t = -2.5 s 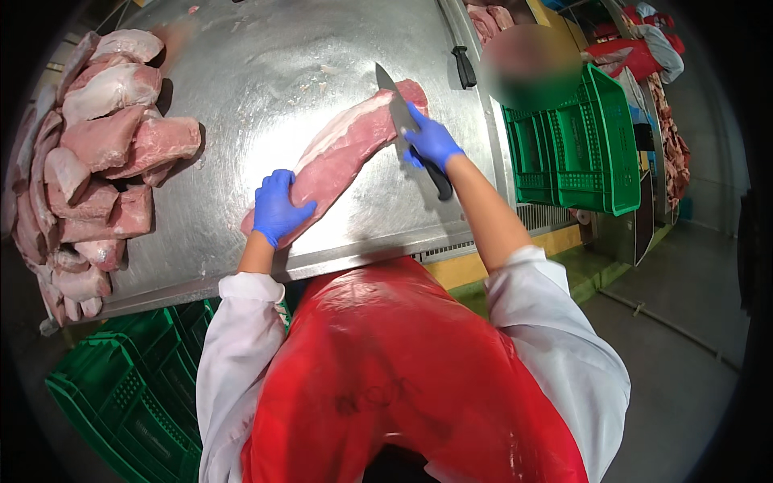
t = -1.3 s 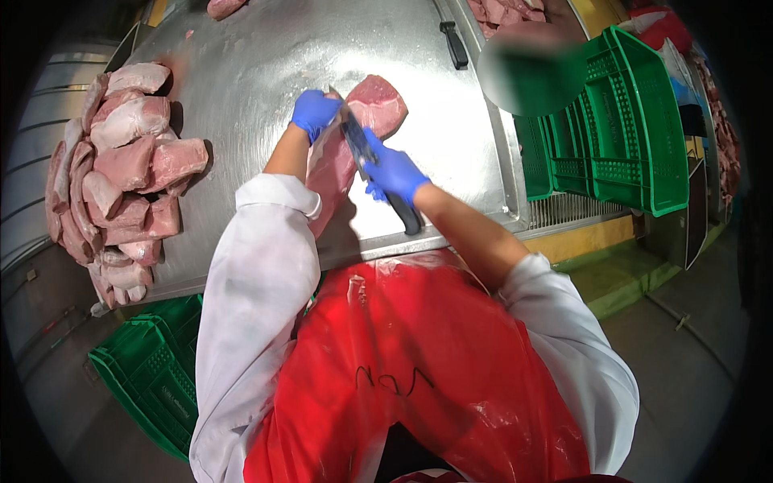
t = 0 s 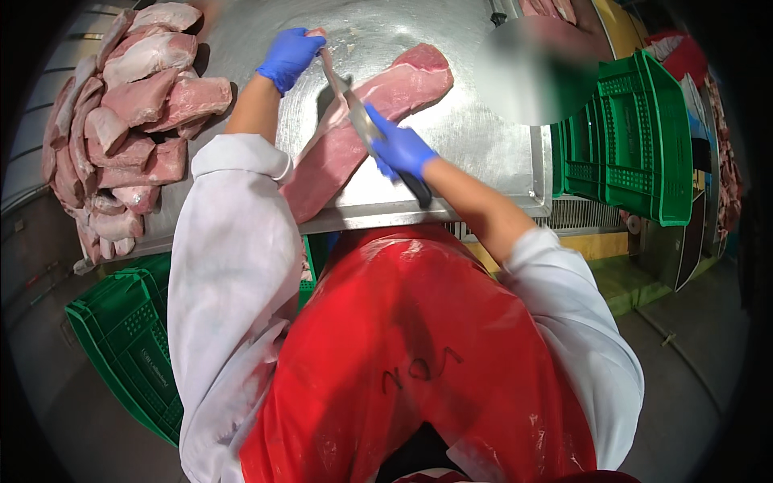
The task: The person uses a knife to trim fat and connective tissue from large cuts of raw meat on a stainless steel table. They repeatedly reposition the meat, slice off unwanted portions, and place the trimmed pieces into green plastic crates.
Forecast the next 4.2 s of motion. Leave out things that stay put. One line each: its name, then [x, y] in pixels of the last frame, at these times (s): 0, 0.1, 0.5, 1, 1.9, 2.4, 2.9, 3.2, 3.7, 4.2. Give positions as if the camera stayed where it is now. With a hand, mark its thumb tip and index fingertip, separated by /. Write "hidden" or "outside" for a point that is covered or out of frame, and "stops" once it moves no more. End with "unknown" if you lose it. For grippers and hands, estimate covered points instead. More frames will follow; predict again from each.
large black-handled knife: [379, 145] [390, 175] [375, 178] [328, 152] [284, 201] [399, 152] [436, 95] [430, 73] [441, 85] [399, 47]
long lean pink pork loin: [356, 130] [356, 130] [356, 130] [356, 130] [356, 130] [356, 130] [340, 126] [369, 137] [396, 125] [393, 124]
long strip of fat: [329, 66] [320, 70] [296, 77] [239, 120] [134, 179] hidden hidden hidden hidden hidden
left hand: [324, 39]/[321, 48] [311, 37]/[310, 47] [281, 41]/[284, 45] [235, 70]/[241, 71] unknown
right hand: [371, 139]/[371, 104] [388, 180]/[381, 142] [373, 184]/[370, 147] [326, 155]/[323, 123] [259, 198]/[241, 171] [394, 159]/[388, 138] [429, 105]/[440, 82] [422, 72]/[435, 52] [435, 94]/[453, 72] [409, 70]/[406, 37]

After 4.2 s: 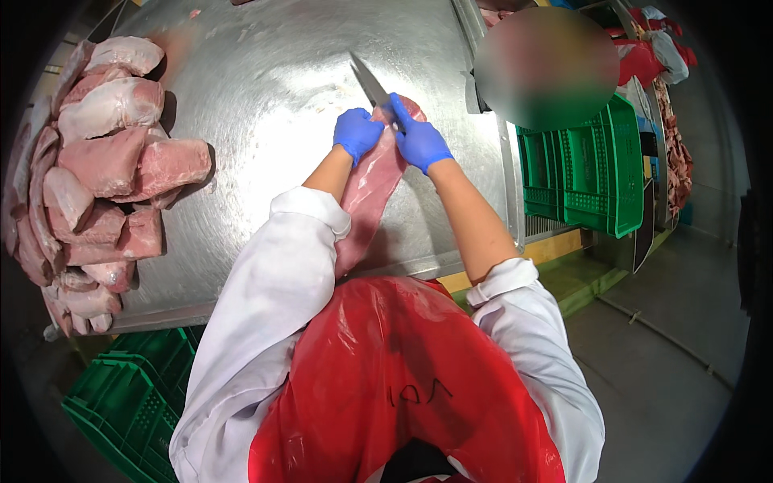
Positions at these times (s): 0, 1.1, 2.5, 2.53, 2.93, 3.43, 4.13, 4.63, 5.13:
large black-handled knife: [389, 109] [402, 169] [390, 257] [385, 256] [399, 164] [446, 230] [399, 172] [389, 178] [405, 196]
long lean pink pork loin: [374, 181] [348, 187] [348, 187] [348, 187] [348, 187] [348, 187] [352, 198] [345, 205] [345, 205]
thin pink strip of tissue: hidden [380, 129] [274, 235] [265, 251] [211, 385] hidden hidden hidden hidden
left hand: [379, 122]/[368, 128] [382, 121]/[367, 123] [241, 219]/[240, 209] [229, 245]/[226, 232] [181, 413]/[177, 407] [205, 301]/[193, 292] [359, 146]/[353, 146] [372, 143]/[363, 141] [318, 142]/[313, 137]
right hand: [399, 133]/[396, 98] [402, 175]/[393, 138] [403, 267]/[377, 233] [390, 267]/[362, 234] [392, 175]/[385, 137] [448, 245]/[433, 202] [395, 185]/[413, 145] [383, 194]/[393, 156] [397, 210]/[406, 167]

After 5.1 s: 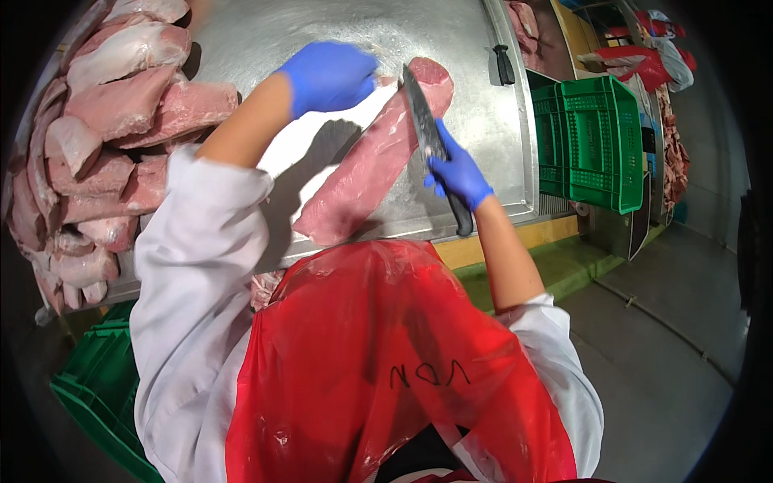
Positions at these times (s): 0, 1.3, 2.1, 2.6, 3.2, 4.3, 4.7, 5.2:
large black-handled knife: [435, 150] [492, 211] [518, 228] [496, 194] [452, 172] [477, 204] [466, 198] [437, 175]
long lean pink pork loin: [377, 155] [377, 155] [473, 119] hidden hidden hidden hidden hidden
pale fat-covered pork loin: [73, 145] [73, 145] [73, 145] [72, 140] [71, 136] [68, 135] [86, 121] [71, 154]
left hand: [367, 81]/[358, 80] [375, 117]/[355, 93] [459, 96]/[448, 83] [389, 67]/[383, 27] [90, 121]/[75, 150] [43, 159]/[51, 154] [83, 125]/[88, 117] [87, 166]/[92, 157]
right hand: [428, 161]/[436, 124] [492, 228]/[499, 195] [509, 255]/[524, 233] [495, 219]/[509, 188] [452, 193]/[464, 162] [470, 217]/[481, 187] [462, 223]/[475, 191] [442, 197]/[450, 165]

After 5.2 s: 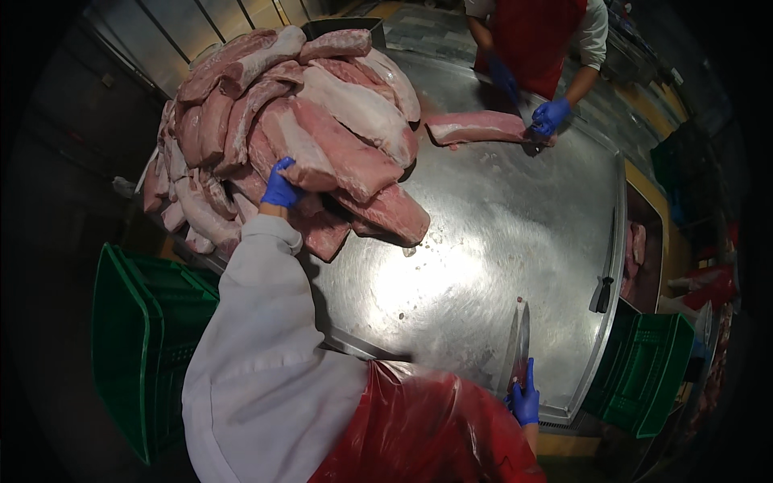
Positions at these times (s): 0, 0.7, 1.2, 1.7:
large black-handled knife: [521, 366] [554, 390] [557, 344] [555, 314]
pale fat-covered pork loin: [298, 147] [533, 344] [579, 369] [584, 357]
left hand: [297, 166]/[305, 165] [472, 342]/[474, 303] [537, 294]/[547, 274] [525, 290]/[543, 269]
right hand: [515, 383]/[533, 363] [544, 400]/[551, 392] [552, 350]/[567, 335] [552, 316]/[568, 300]

